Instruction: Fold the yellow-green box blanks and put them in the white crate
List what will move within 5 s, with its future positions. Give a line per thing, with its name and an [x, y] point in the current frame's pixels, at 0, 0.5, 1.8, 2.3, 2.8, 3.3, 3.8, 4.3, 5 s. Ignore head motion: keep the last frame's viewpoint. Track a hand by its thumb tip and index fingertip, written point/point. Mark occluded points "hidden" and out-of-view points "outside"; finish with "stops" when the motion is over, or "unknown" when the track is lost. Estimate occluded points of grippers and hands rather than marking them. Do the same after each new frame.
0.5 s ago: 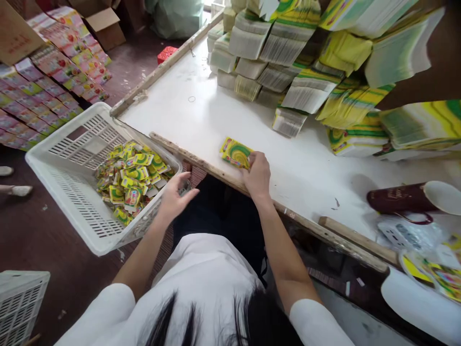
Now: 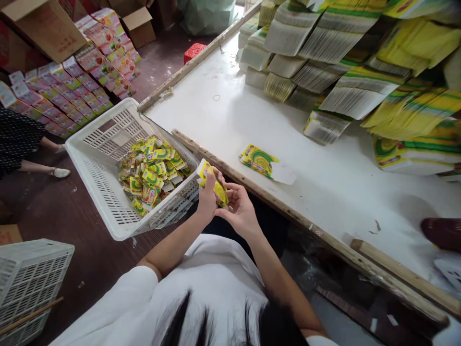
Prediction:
yellow-green box blank: [214, 184] [238, 192] [232, 196] [227, 202] [226, 192] [231, 192] hidden hidden hidden
yellow-green box blank: [264, 163] [264, 163] [264, 163] [264, 163] [264, 163] [264, 163] [258, 159] [212, 181] [225, 185]
left hand: [208, 170]/[219, 174] [223, 197]/[218, 160] [229, 211]/[227, 189] [226, 217]/[228, 195] [222, 204]/[224, 186] [225, 204]/[227, 182] [194, 181]/[188, 168] [211, 174]/[223, 164] [220, 175]/[222, 173]
right hand: [214, 209]/[226, 187] [254, 196]/[244, 195] [243, 195]/[236, 189] [227, 205]/[224, 188] [236, 198]/[230, 182] [236, 197]/[237, 176] [266, 172]/[266, 164] [223, 195]/[230, 195] [237, 188]/[234, 189]

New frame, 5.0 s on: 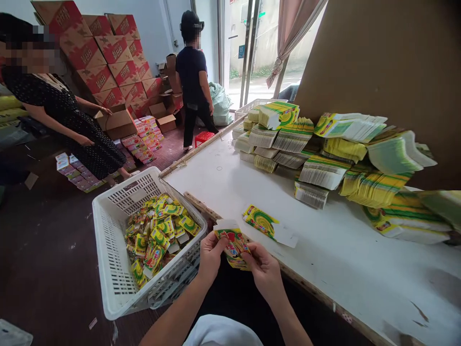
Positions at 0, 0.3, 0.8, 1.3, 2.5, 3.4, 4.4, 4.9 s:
yellow-green box blank: [233, 245] [235, 256] [242, 257] [244, 266] [248, 249] [243, 254] [167, 226] [170, 236]
yellow-green box blank: [267, 225] [267, 225] [267, 225] [267, 225] [267, 225] [267, 225] [260, 219] [221, 233]
left hand: [229, 235]/[230, 233] [228, 257]/[215, 214] [245, 280]/[241, 243] [242, 282]/[243, 255] [234, 253]/[226, 225] [229, 242]/[222, 237] [171, 225]/[166, 220] [218, 225]/[228, 217]
right hand: [245, 250]/[243, 251] [252, 259]/[241, 255] [253, 250]/[245, 234] [246, 256]/[239, 234] [250, 262]/[248, 242] [249, 264]/[244, 258] [269, 232]/[266, 225] [230, 252]/[235, 239]

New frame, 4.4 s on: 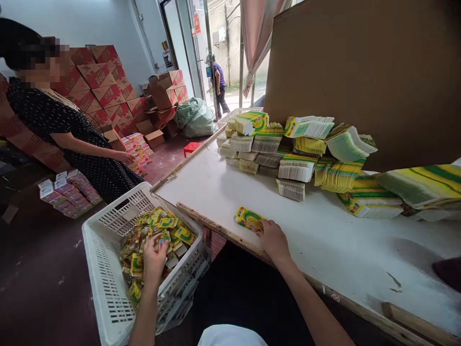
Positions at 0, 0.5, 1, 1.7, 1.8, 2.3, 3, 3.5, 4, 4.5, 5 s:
yellow-green box blank: [251, 220] [213, 237] [224, 243] [239, 253] [238, 255] [232, 254] [239, 258] [246, 255] [241, 257] [237, 259] [238, 255]
left hand: [166, 239]/[160, 236] [209, 231]/[219, 222] [217, 238]/[219, 235] [244, 277]/[233, 236] [244, 277]/[232, 237] [240, 281]/[236, 253] [242, 276]/[237, 247] [251, 274]/[239, 243] [245, 274]/[238, 247] [241, 274]/[236, 248] [243, 274]/[232, 241]
right hand: [260, 232]/[257, 225] [223, 255]/[227, 242] [234, 248]/[233, 249] [249, 245]/[242, 227] [247, 244]/[238, 228] [231, 263]/[226, 236] [251, 268]/[238, 252] unknown

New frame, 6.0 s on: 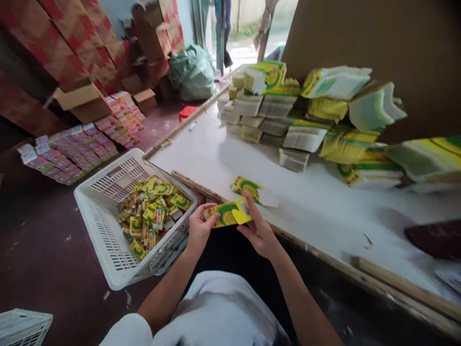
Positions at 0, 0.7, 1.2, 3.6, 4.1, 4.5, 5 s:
yellow-green box blank: [228, 213] [234, 210] [234, 215] [221, 218] [220, 221] [225, 220] [231, 211]
left hand: [221, 214]/[216, 206] [222, 210]/[217, 203] [226, 216]/[222, 208] [218, 213]/[214, 209] [219, 217]/[214, 212] [220, 218]/[216, 212] [228, 206]/[224, 204]
right hand: [239, 225]/[248, 196] [249, 207]/[243, 192] [258, 211]/[237, 197] unknown

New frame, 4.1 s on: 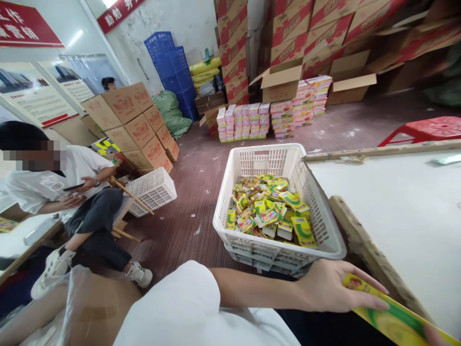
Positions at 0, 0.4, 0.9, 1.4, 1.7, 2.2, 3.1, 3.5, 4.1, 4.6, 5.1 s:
yellow-green box blank: [393, 317] [408, 330] [448, 343] [437, 332] outside [414, 338] [383, 345] [373, 338] [370, 320] [362, 309] [353, 293]
left hand: [408, 317]/[385, 292] [403, 317]/[389, 297] outside/[432, 313] [455, 328]/[422, 304] outside/[431, 316] [438, 340]/[410, 311] [384, 334]/[368, 310] [375, 325]/[361, 304] [371, 303]/[357, 290] [366, 294]/[349, 281] [357, 278]/[345, 268]

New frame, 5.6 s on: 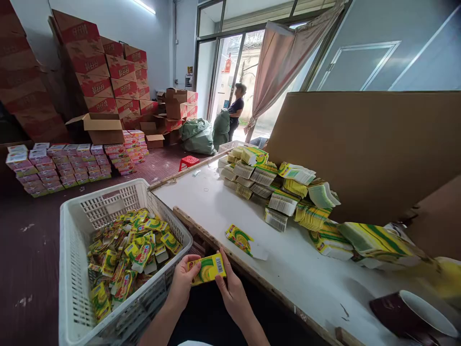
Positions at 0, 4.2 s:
right hand: [217, 274]/[220, 249] [271, 268]/[271, 273]

